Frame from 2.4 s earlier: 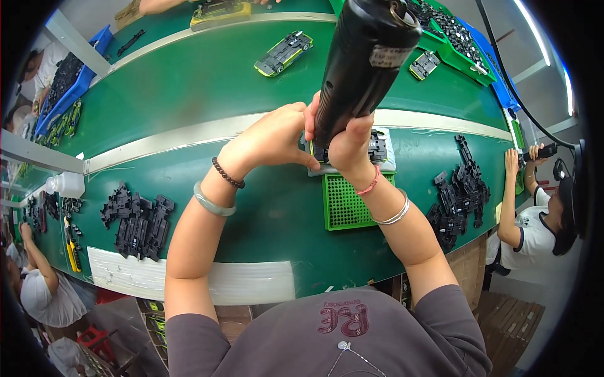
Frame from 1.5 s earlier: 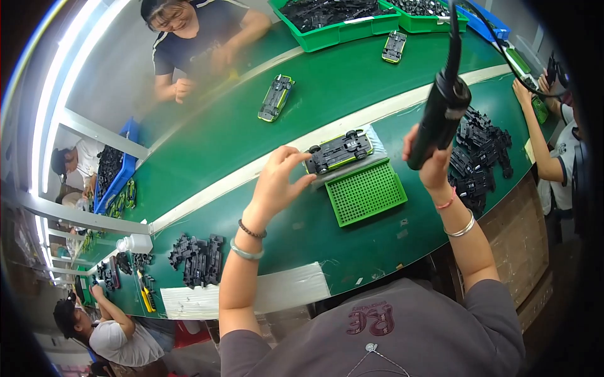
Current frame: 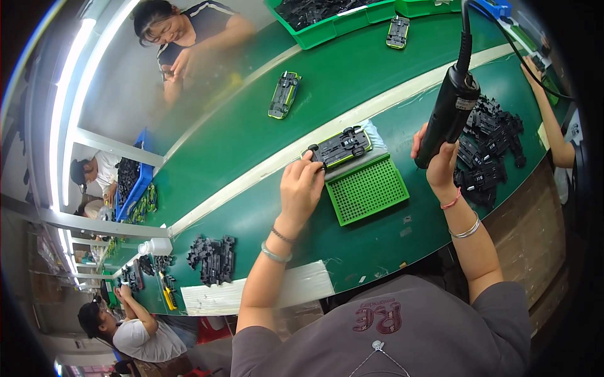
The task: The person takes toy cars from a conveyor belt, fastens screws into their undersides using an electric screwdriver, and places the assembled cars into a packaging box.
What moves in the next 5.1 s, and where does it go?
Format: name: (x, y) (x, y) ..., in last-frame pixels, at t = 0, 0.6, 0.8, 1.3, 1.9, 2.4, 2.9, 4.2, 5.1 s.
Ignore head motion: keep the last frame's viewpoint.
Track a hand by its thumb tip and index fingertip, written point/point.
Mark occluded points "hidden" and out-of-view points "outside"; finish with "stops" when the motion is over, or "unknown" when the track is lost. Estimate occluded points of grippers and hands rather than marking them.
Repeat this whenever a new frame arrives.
black electric screwdriver: (447, 115) (448, 114) (448, 115) (442, 114) (452, 116) (452, 123) (451, 121) (450, 121) (449, 103)
lime green toy car: (338, 148) (340, 148) (341, 148) (337, 148) (305, 143) (216, 164) (220, 165) (341, 97) (193, 341)
left hand: (321, 172)/(319, 164) (321, 171)/(320, 167) (321, 170)/(320, 168) (314, 170)/(304, 148) (314, 139)/(315, 106) (205, 178)/(199, 174) (218, 163)/(215, 158) (333, 103)/(331, 92) (203, 346)/(191, 347)
right hand: (453, 144)/(420, 136) (449, 145)/(417, 139) (450, 144)/(418, 136) (448, 143)/(416, 135) (456, 145)/(421, 135) (456, 149)/(422, 138) (461, 150)/(424, 137) (459, 149)/(426, 136) (463, 121)/(426, 111)

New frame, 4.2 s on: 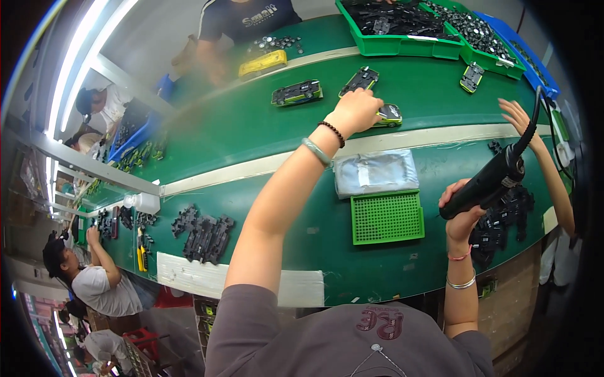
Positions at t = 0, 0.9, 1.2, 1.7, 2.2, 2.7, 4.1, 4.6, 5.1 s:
black electric screwdriver: (484, 184) (487, 166) (479, 165) (491, 154) (491, 189) (488, 185) (477, 188) (475, 185) (488, 200)
lime green toy car: (382, 115) (156, 310) (240, 376) (251, 370) hidden hidden hidden hidden hidden
lime green toy car: (296, 92) (296, 92) (296, 92) (296, 92) (296, 92) (296, 92) (322, 87) (353, 103) (378, 171)
left hand: (377, 119)/(378, 107) (165, 318)/(153, 316) (230, 367)/(228, 373) (228, 372)/(230, 374) (238, 296)/(206, 295) (390, 288)/(334, 269) (314, 100)/(314, 85) (345, 122)/(344, 104) (363, 189)/(373, 167)
right hand: (485, 212)/(456, 187) (494, 188)/(462, 162) (495, 177)/(465, 160) (498, 173)/(466, 152) (490, 222)/(464, 187) (488, 213)/(455, 188) (473, 205)/(449, 195) (476, 214)/(446, 190) (487, 243)/(452, 200)

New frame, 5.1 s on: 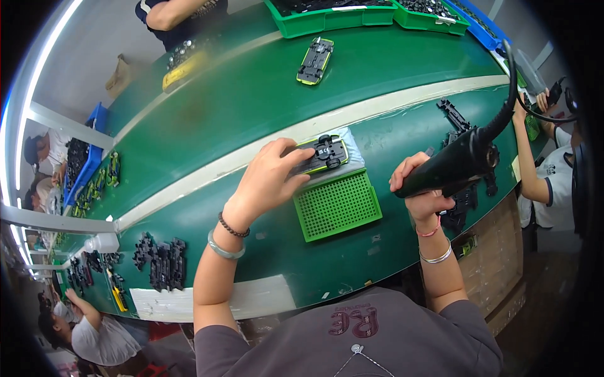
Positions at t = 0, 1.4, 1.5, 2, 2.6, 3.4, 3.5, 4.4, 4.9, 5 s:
black electric screwdriver: (448, 165) (385, 192) (381, 190) (429, 96) (393, 80) (441, 144) (433, 183) (396, 197) (404, 153) (369, 118)
right hand: (457, 212)/(407, 170) (373, 255)/(320, 195) (375, 253)/(321, 194) (463, 164)/(373, 100) (411, 120)/(352, 103) (479, 209)/(376, 130) (462, 241)/(362, 182) (402, 253)/(333, 196) (466, 218)/(343, 145) (447, 186)/(304, 120)

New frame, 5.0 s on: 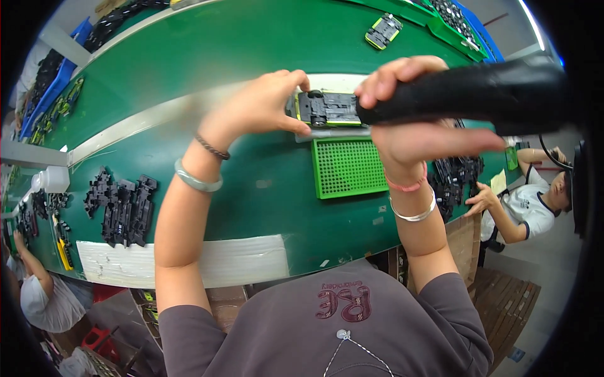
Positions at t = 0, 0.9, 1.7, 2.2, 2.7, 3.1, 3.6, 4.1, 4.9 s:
black electric screwdriver: (464, 96) (360, 26) (482, 136) (471, 150) (472, 150) (473, 159) (464, 151) (443, 151) (460, 160)
lime green toy car: (334, 108) (330, 117) (325, 98) (130, 86) (246, 36) (339, 27) (106, 129) (194, 346) hidden
left hand: (303, 128)/(304, 90) (304, 132)/(302, 93) (295, 112)/(301, 74) (142, 80)/(139, 62) (278, 6)/outside (337, 36)/(341, 24) (101, 150)/(94, 128) (193, 347)/(192, 353) outside
right hand: (494, 169)/(409, 70) (384, 68)/(307, 62) (491, 178)/(442, 120) (490, 171)/(457, 130) (497, 173)/(461, 134) (495, 182)/(460, 140) (499, 172)/(469, 123) (501, 153)/(466, 121) (486, 181)/(463, 131)

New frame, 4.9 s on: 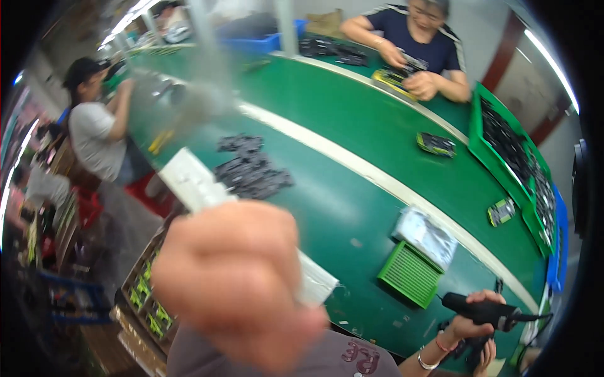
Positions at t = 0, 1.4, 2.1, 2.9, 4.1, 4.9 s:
right hand: (490, 333)/(496, 292) (488, 347)/(492, 303) (496, 342)/(495, 304) (489, 353)/(493, 305) (484, 348)/(486, 307) (481, 345)/(485, 306)

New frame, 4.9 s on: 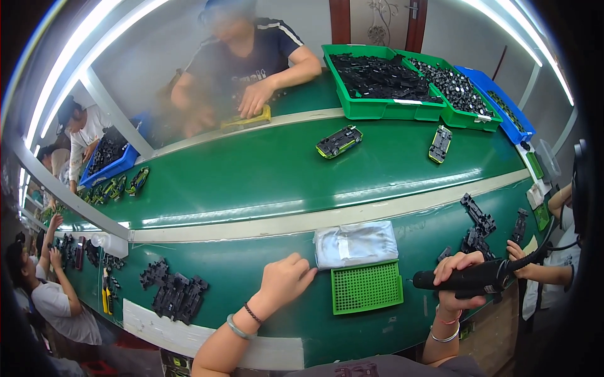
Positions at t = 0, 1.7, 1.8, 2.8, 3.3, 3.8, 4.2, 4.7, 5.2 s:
black electric screwdriver: (465, 278) (455, 238) (456, 238) (425, 274) (417, 276) (466, 212) (458, 201) (458, 202) (441, 193)
lime green toy car: hidden (346, 209) (360, 230) (356, 245) (354, 252) (355, 250) (350, 250) (355, 251) (356, 250)
right hand: (482, 306)/(463, 262) (455, 270)/(425, 245) (456, 272)/(426, 245) (436, 318)/(377, 276) (406, 323)/(359, 276) (489, 258)/(426, 207) (483, 239)/(419, 200) (475, 239)/(416, 204) (451, 227)/(403, 200)

